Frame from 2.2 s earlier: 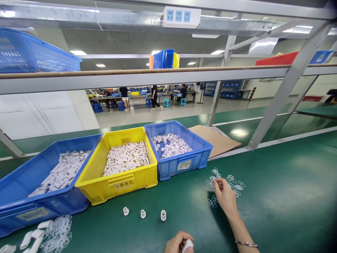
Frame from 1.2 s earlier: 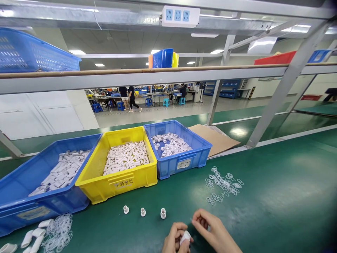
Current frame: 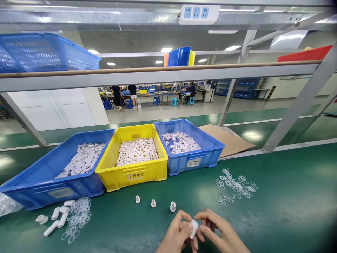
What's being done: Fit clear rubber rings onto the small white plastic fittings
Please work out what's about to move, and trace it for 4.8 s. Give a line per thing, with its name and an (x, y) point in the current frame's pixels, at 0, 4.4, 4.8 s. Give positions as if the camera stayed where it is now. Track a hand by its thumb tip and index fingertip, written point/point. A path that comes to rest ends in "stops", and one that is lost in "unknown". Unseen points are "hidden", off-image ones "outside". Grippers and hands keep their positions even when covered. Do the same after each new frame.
white plastic cap: hidden (190, 185) (179, 213)
white plastic cap: hidden (185, 174) (172, 203)
small white plastic piece: hidden (179, 180) (168, 212)
left hand: (191, 224)/(192, 224) (186, 179)/(186, 180) (176, 210)/(174, 211)
right hand: (199, 223)/(196, 226) (199, 184)/(194, 189) unknown

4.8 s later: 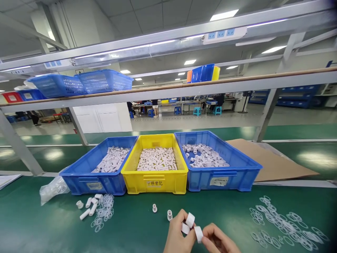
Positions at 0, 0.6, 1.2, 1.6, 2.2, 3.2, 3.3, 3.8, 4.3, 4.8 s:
white plastic cap: (199, 234) (210, 223) (193, 225) (191, 228) (202, 224) stops
white plastic cap: (190, 220) (174, 210) (166, 206) (168, 207) (182, 217) (207, 220) (207, 220) (209, 218) (211, 219) (188, 232)
small white plastic piece: (185, 228) (171, 221) (164, 217) (165, 217) (180, 230) (167, 226) (167, 226) (170, 229) (175, 235) (180, 240)
round white flanged fitting: (192, 227) (192, 227) (190, 228) (194, 227) (201, 224) stops
round white flanged fitting: (170, 215) (170, 215) (170, 215) (170, 215) (170, 215) (170, 217) (171, 219) (174, 223) (181, 228) hidden
left hand: (195, 230)/(192, 230) (179, 210)/(179, 220) (169, 205)/(173, 215) (171, 206)/(174, 216) (180, 213)/(185, 225) (174, 226)/(173, 213) (173, 225)/(173, 215) (174, 226)/(177, 227) (180, 234)/(183, 234) (184, 243)/(187, 240)

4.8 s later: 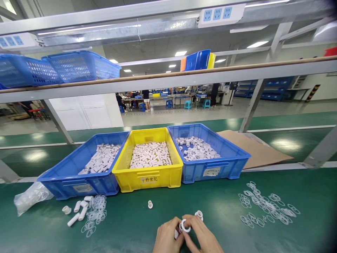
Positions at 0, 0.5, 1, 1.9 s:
white plastic cap: (185, 226) (183, 229) (184, 229) (194, 225)
left hand: (181, 235)/(183, 232) (179, 239)/(183, 235) (181, 240)/(185, 232) (184, 241)/(185, 231)
right hand: (187, 230)/(185, 231) (185, 232)/(182, 234) (186, 232)/(184, 233) (199, 223)/(196, 225)

